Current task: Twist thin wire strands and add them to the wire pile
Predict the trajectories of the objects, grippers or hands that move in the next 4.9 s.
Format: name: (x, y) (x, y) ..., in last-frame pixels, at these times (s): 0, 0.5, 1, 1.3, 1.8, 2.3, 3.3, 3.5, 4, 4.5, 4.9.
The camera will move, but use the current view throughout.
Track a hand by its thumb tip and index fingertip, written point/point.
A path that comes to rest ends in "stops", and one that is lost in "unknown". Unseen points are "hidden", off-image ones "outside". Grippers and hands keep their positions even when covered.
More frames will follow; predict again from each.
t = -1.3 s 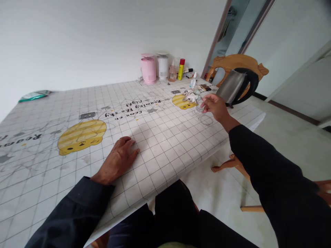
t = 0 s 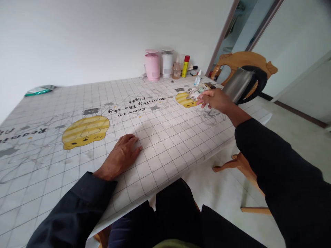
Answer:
thin wire strand: (199, 102) (196, 103) (202, 92) (180, 91) (124, 121) (122, 128) (132, 128) stops
left hand: (139, 148)/(140, 141) (140, 148)/(141, 141) (140, 148)/(142, 141) (142, 139)/(142, 137) (123, 128)/(126, 130) (116, 130)/(120, 128) (129, 136)/(136, 130) (126, 132)/(133, 129) (133, 135)/(128, 124) (128, 135)/(133, 133) (131, 131)/(130, 127)
right hand: (197, 97)/(197, 101) (195, 103)/(199, 105) (199, 90)/(203, 93) (181, 81)/(181, 89) (128, 114)/(129, 120) (127, 127)/(129, 130) (135, 126)/(137, 129) (135, 124)/(138, 127) (136, 117)/(141, 122) (134, 120)/(140, 124) (137, 116)/(141, 120)

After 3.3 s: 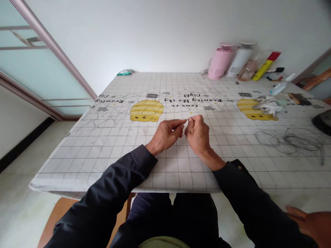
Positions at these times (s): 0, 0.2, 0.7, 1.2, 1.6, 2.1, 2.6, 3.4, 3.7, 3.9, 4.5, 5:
thin wire strand: (187, 121) (187, 120) (189, 122) (187, 122) (188, 121) (184, 115) (184, 118) (184, 119) (187, 125) (187, 124) (190, 117) (184, 127)
left hand: (183, 127)/(190, 124) (182, 123)/(188, 121) (187, 127)/(184, 115) (185, 126)/(189, 127) (188, 123)/(185, 119) (172, 109)/(173, 116) (163, 103)/(166, 118) (176, 112)/(172, 118) (190, 126)/(183, 126) (187, 122)/(181, 123) (176, 115)/(180, 119) (188, 132)/(189, 137)
right hand: (190, 119)/(190, 123) (191, 118)/(192, 122) (197, 111)/(199, 118) (194, 114)/(197, 120) (199, 111)/(199, 116) (195, 116)/(197, 120) (192, 123)/(195, 124) (189, 120)/(195, 130) (186, 121)/(194, 132) (187, 121)/(194, 131) (201, 112)/(199, 125) (186, 119)/(181, 121)

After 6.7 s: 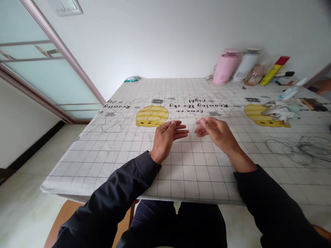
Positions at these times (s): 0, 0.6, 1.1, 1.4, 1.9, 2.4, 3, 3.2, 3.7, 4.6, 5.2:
thin wire strand: (189, 123) (189, 122) (190, 125) (193, 122) (191, 125) (192, 127) (194, 124) (192, 125) (188, 129) (184, 128) (184, 135)
left hand: (177, 119)/(182, 124) (184, 120)/(186, 127) (186, 126)/(189, 128) (187, 129)/(183, 117) (188, 137)/(182, 141) (189, 138)/(185, 142) (186, 129)/(183, 123) (186, 132)/(188, 126) (184, 134)/(187, 126) (180, 125)/(180, 127) (181, 134)/(183, 134)
right hand: (198, 121)/(195, 125) (195, 127)/(190, 120) (199, 129)/(190, 123) (200, 126)/(193, 121) (200, 128)/(192, 123) (204, 130)/(193, 126) (204, 127)/(195, 124) (204, 129)/(194, 125) (198, 133)/(189, 131) (195, 133)/(187, 132) (191, 139)/(183, 138)

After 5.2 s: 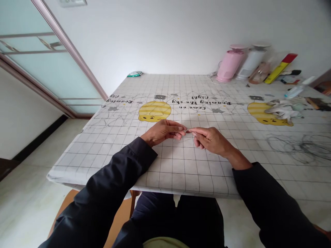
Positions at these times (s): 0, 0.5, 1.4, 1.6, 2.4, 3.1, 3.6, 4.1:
thin wire strand: (187, 130) (187, 131) (190, 127) (173, 121) (163, 120) hidden hidden hidden
left hand: (184, 129)/(186, 129) (185, 130)/(185, 129) (200, 166)/(198, 168) (204, 172)/(196, 173) (198, 172)/(195, 174) (188, 145)/(178, 151) (189, 147)/(180, 151) (188, 147)/(181, 150)
right hand: (194, 134)/(185, 133) (194, 135)/(185, 134) (187, 128)/(189, 128) (171, 120)/(175, 121) (160, 121)/(163, 120) (308, 139)/(301, 141) (286, 152)/(282, 156) (295, 157)/(288, 156)

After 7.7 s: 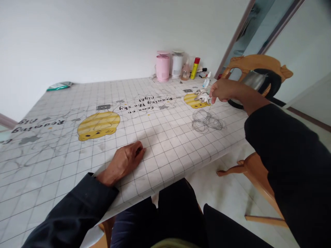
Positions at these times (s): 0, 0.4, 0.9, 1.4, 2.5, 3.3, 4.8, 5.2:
thin wire strand: (209, 105) (206, 97) (198, 95) (137, 119) (141, 128) (142, 124) (142, 122) (141, 125)
left hand: (143, 150)/(139, 155) (143, 150)/(139, 154) (145, 147)/(141, 153) (135, 118)/(138, 121) (141, 127)/(141, 132) (137, 130)/(141, 123) (132, 122)/(131, 118) (136, 124)/(139, 124)
right hand: (211, 94)/(210, 94) (210, 87)/(212, 86) (200, 86)/(198, 87) (139, 111)/(140, 112) (140, 121)/(141, 123) (140, 123)/(141, 129) (144, 117)/(143, 123) (147, 118)/(146, 120)

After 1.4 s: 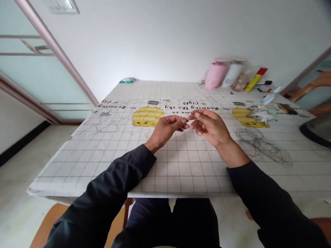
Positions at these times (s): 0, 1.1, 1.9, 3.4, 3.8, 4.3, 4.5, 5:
thin wire strand: (188, 121) (186, 129) (187, 126) (188, 124) (186, 126) (186, 120) (187, 120) (185, 125)
left hand: (188, 119)/(188, 122) (187, 129)/(186, 133) (181, 130)/(186, 124) (180, 122)/(178, 118) (182, 124)/(184, 125) (173, 112)/(177, 115) (177, 117)/(179, 117) (177, 120)/(180, 122)
right hand: (195, 113)/(193, 114) (187, 123)/(187, 124) (186, 124)/(185, 130) (192, 120)/(188, 126) (193, 121)/(191, 123) (196, 124)/(190, 128) (196, 123)/(190, 125) (188, 127)/(185, 129)

